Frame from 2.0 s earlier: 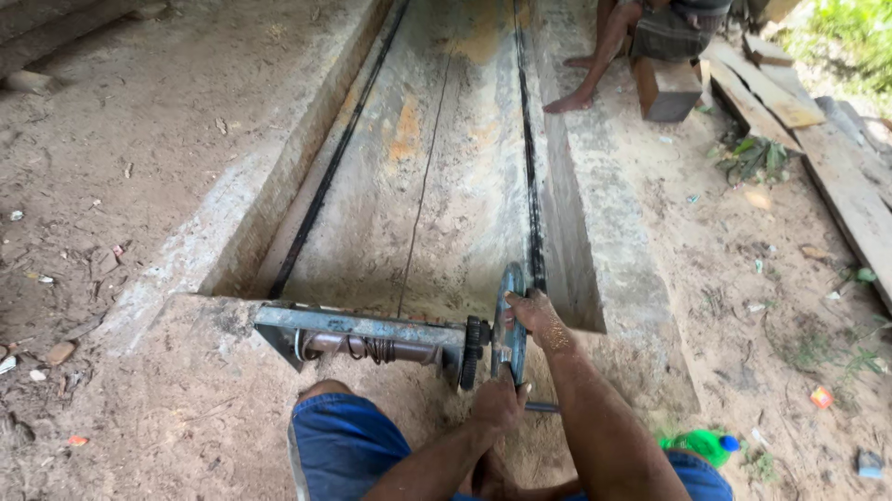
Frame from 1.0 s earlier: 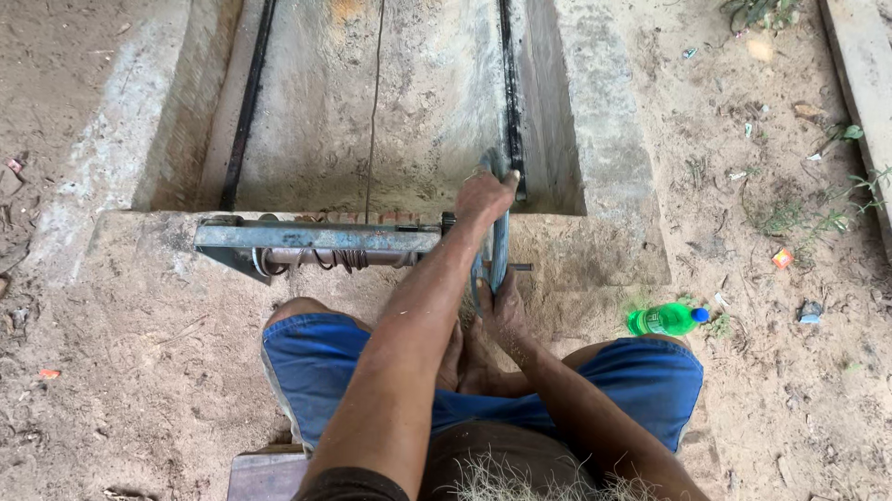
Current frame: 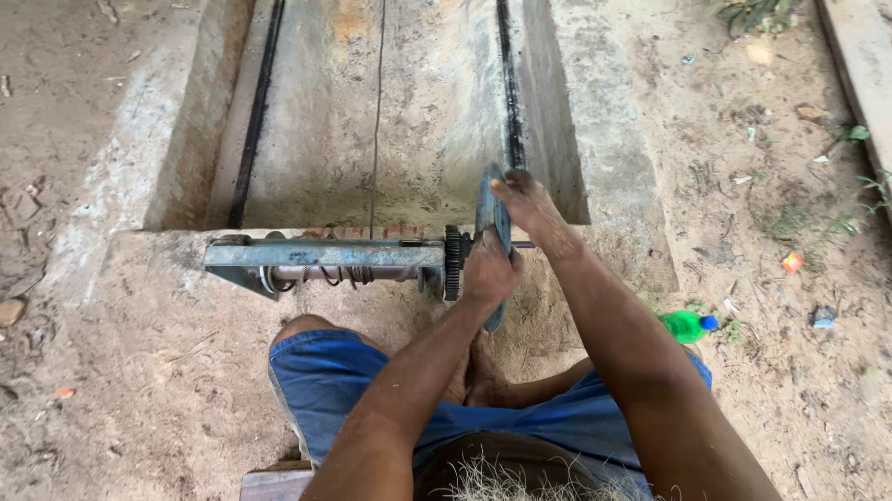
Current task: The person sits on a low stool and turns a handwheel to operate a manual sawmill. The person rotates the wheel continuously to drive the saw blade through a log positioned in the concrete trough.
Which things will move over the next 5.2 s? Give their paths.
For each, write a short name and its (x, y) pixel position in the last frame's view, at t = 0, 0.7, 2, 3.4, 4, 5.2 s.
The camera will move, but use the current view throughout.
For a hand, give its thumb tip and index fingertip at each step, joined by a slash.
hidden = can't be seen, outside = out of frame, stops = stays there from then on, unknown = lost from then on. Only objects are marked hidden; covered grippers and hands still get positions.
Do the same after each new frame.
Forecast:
left hand: (513, 254)/(486, 229) (514, 295)/(492, 264) (517, 215)/(492, 209) (501, 310)/(480, 286) (504, 208)/(483, 188) (513, 311)/(481, 277)
right hand: (494, 183)/(511, 175) (482, 196)/(490, 199) (474, 311)/(477, 309) (487, 231)/(506, 227) (491, 318)/(518, 282) (511, 213)/(509, 217)

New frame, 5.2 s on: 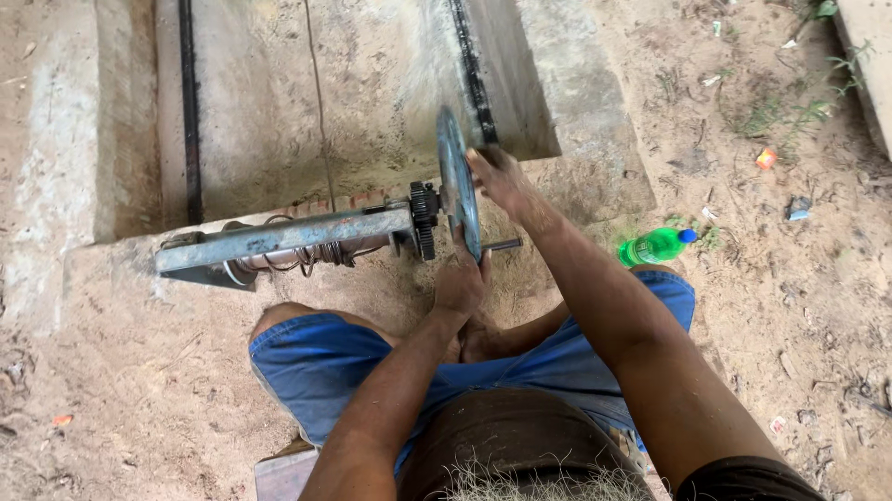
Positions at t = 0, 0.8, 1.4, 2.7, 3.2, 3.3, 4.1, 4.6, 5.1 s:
left hand: (488, 258)/(450, 229) (464, 280)/(451, 256) (487, 148)/(445, 142) (472, 247)/(456, 222) (431, 163)/(431, 163) (445, 140)/(443, 151) (471, 177)/(443, 161) (480, 222)/(450, 195) (487, 223)/(451, 192)
right hand: (469, 157)/(470, 160) (451, 200)/(463, 186) (458, 243)/(465, 232) (446, 175)/(461, 145) (459, 217)/(472, 182) (458, 222)/(472, 187) (451, 258)/(457, 235) (467, 281)/(472, 275) (443, 147)/(453, 143)

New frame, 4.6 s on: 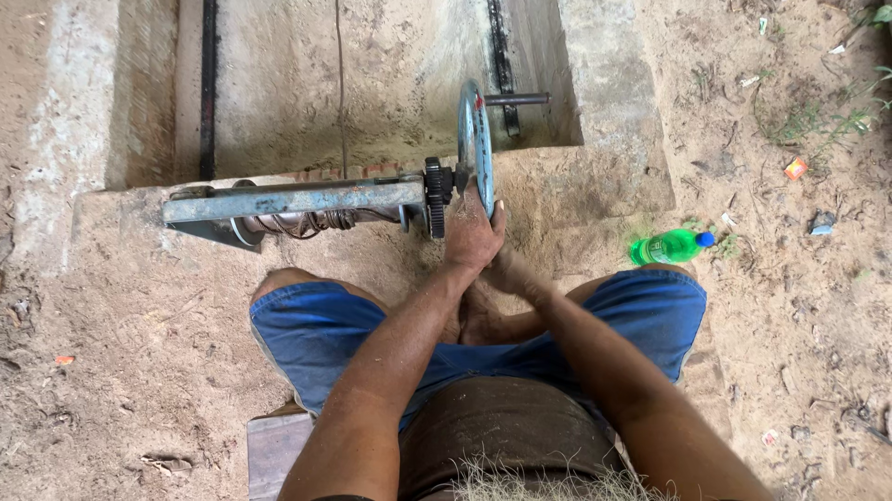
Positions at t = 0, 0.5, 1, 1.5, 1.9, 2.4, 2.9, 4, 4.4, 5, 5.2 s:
left hand: (501, 205)/(473, 175) (508, 207)/(475, 172) (504, 242)/(470, 204) (458, 163)/(437, 147) (507, 130)/(490, 148) (498, 161)/(467, 138) (503, 209)/(477, 179) (465, 212)/(466, 201) (483, 129)/(458, 110) (497, 155)/(467, 140) (498, 165)/(467, 145)
right hand: (480, 264)/(485, 259) (471, 125)/(480, 122) (471, 167)/(488, 151) (478, 196)/(489, 172) (478, 209)/(491, 180) (471, 243)/(472, 230) (505, 229)/(501, 233) (465, 198)/(470, 176) (474, 207)/(482, 179) (469, 229)/(481, 205) (468, 238)/(480, 213)

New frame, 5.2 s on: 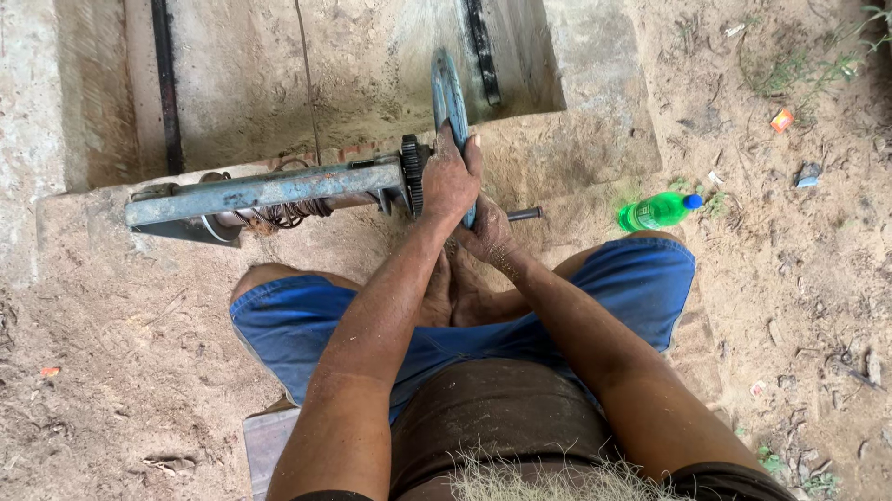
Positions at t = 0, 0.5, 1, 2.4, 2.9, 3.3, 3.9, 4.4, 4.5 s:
left hand: (476, 148)/(442, 128) (475, 177)/(447, 150) (477, 186)/(449, 157) (486, 187)/(455, 155) (485, 193)/(464, 175) (478, 235)/(464, 216) (470, 69)/(444, 55) (477, 132)/(443, 115) (479, 145)/(449, 122)
right hand: (450, 227)/(461, 199) (474, 213)/(472, 203) (479, 133)/(464, 150) (457, 117)/(461, 129) (450, 142)/(459, 135) (453, 180)/(471, 162) (458, 220)/(460, 218) (456, 248)/(456, 238) (459, 255)/(467, 245)

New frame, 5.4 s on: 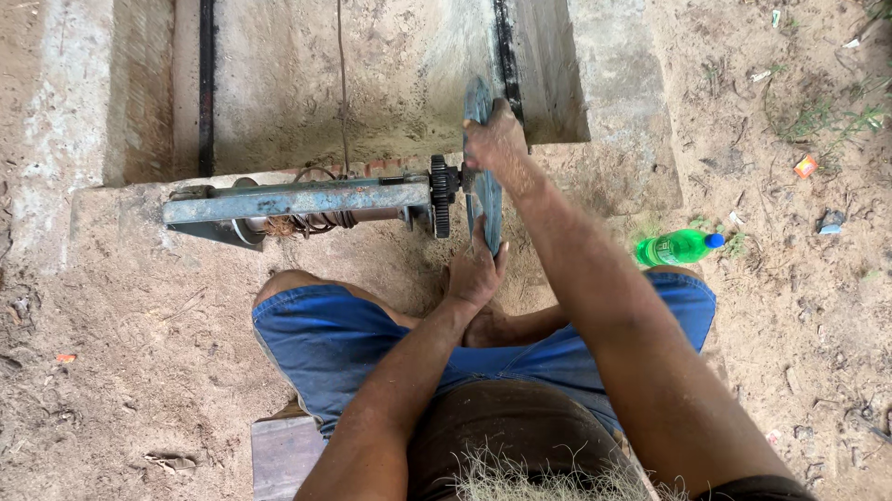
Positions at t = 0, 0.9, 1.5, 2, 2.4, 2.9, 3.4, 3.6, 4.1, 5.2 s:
left hand: (505, 247)/(477, 215) (456, 149)/(448, 137) (505, 132)/(482, 131) (506, 162)/(478, 142) (511, 209)/(481, 176) (509, 248)/(481, 221) (500, 254)/(492, 226) (479, 232)/(483, 228) (496, 127)/(471, 115) (512, 233)/(481, 202)
right hand: (467, 123)/(489, 109) (481, 194)/(492, 181) (479, 229)/(485, 220) (475, 254)/(474, 240) (492, 262)/(490, 260) (472, 110)/(493, 86) (474, 142)/(505, 114) (479, 166)/(510, 130) (481, 243)/(516, 198) (509, 227)/(511, 234)

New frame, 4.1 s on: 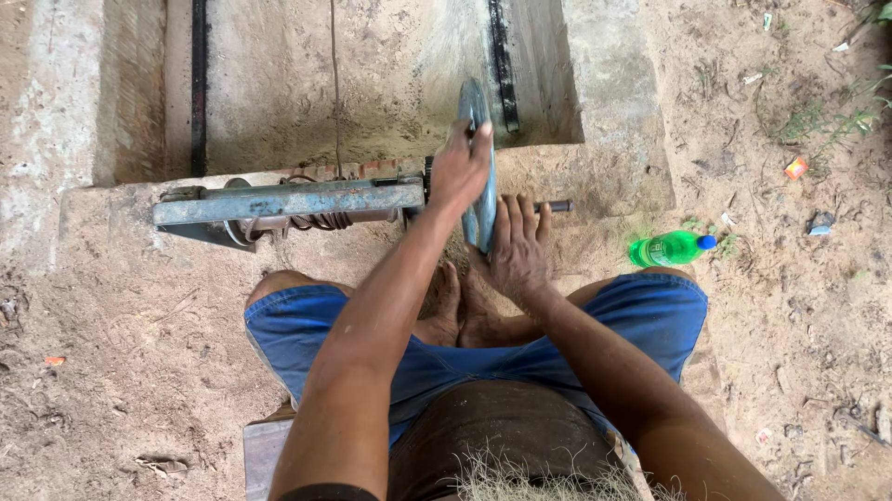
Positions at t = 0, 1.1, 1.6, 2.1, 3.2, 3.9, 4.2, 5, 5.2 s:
left hand: (485, 128)/(461, 115) (501, 234)/(471, 203) (496, 249)/(469, 217) (478, 269)/(466, 246) (501, 121)/(470, 114) (494, 167)/(465, 142) (491, 186)/(462, 153) (490, 241)/(465, 206) (483, 239)/(480, 221)
right hand: (470, 245)/(505, 200) (499, 228)/(501, 235) (458, 130)/(473, 119) (469, 164)/(484, 154) (469, 248)/(481, 235) (492, 248)/(489, 253) (490, 140)/(488, 144) (464, 162)/(474, 150) (461, 179)/(473, 166)

